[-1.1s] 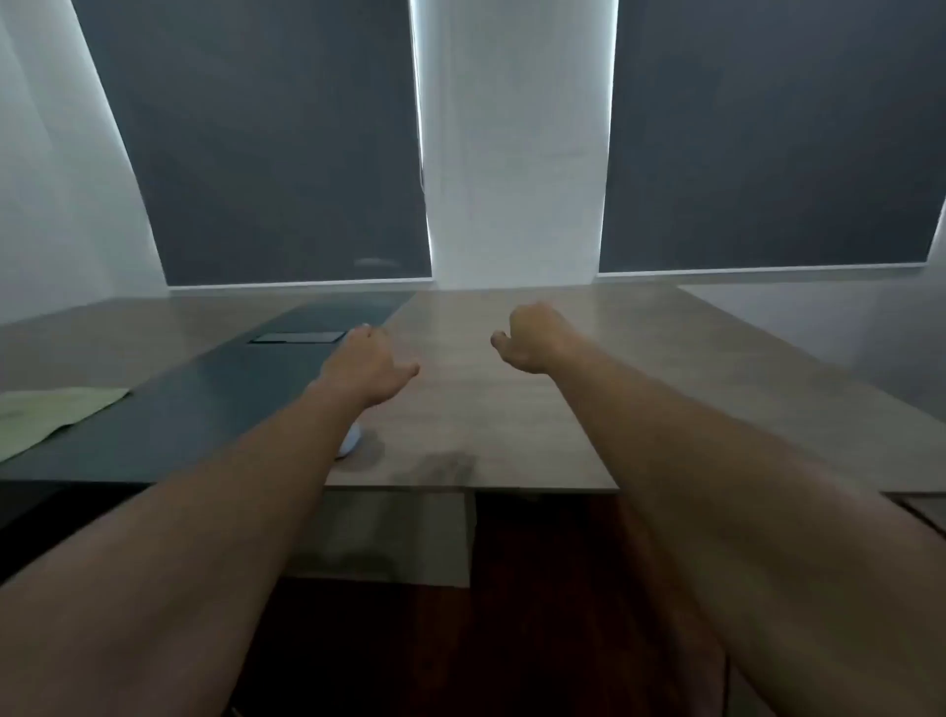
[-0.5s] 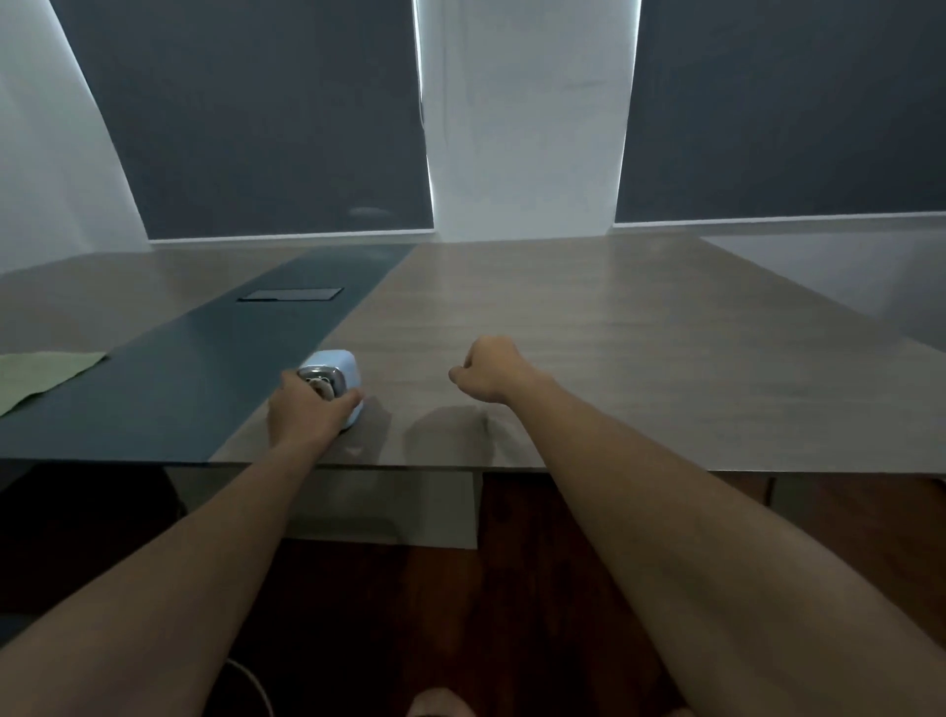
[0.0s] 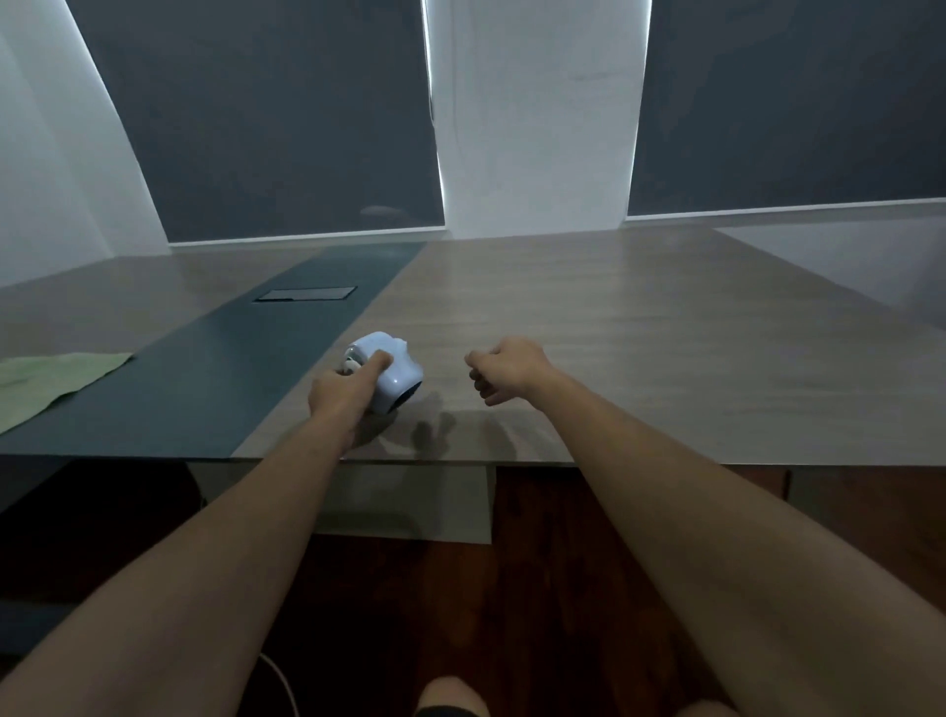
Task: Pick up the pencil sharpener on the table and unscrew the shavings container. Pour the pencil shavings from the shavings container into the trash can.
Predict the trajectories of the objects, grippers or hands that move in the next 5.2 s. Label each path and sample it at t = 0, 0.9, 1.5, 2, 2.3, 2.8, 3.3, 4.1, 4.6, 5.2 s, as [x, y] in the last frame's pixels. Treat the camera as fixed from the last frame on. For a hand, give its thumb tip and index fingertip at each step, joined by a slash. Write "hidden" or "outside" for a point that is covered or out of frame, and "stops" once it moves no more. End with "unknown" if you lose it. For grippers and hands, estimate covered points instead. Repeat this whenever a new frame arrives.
light blue pencil sharpener: [384, 370] [544, 350] [590, 334] [565, 374] stops
translucent shavings container: hidden [578, 371] [651, 348] [702, 370] [719, 369] [886, 380] outside outside outside outside
left hand: [392, 356]/[377, 373] [556, 340]/[546, 338] [608, 332]/[597, 330] [608, 381]/[553, 368] [604, 401]/[542, 377] [788, 308]/[720, 313] outside outside outside outside
right hand: [469, 358]/[475, 379] [577, 353]/[575, 382] [670, 336]/[651, 357] [744, 355]/[719, 367] [757, 361]/[733, 366] [935, 374]/[921, 381] outside outside outside outside

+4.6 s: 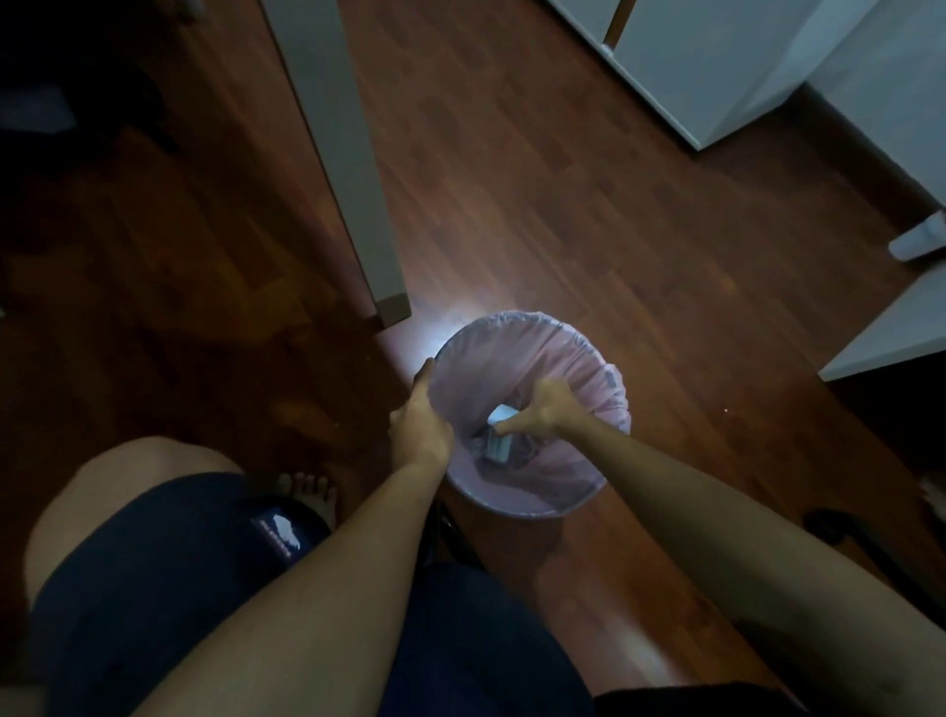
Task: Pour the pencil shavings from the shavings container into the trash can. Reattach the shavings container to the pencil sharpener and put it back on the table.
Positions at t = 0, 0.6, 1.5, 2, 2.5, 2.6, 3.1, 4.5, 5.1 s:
translucent shavings container: [501, 433] [500, 434] [709, 104] hidden hidden hidden hidden hidden hidden
left hand: [430, 405]/[425, 362] [428, 414]/[425, 359] outside/[488, 44] unknown
right hand: [488, 427]/[521, 421] [477, 442]/[509, 416] [663, 12]/[775, 92] unknown

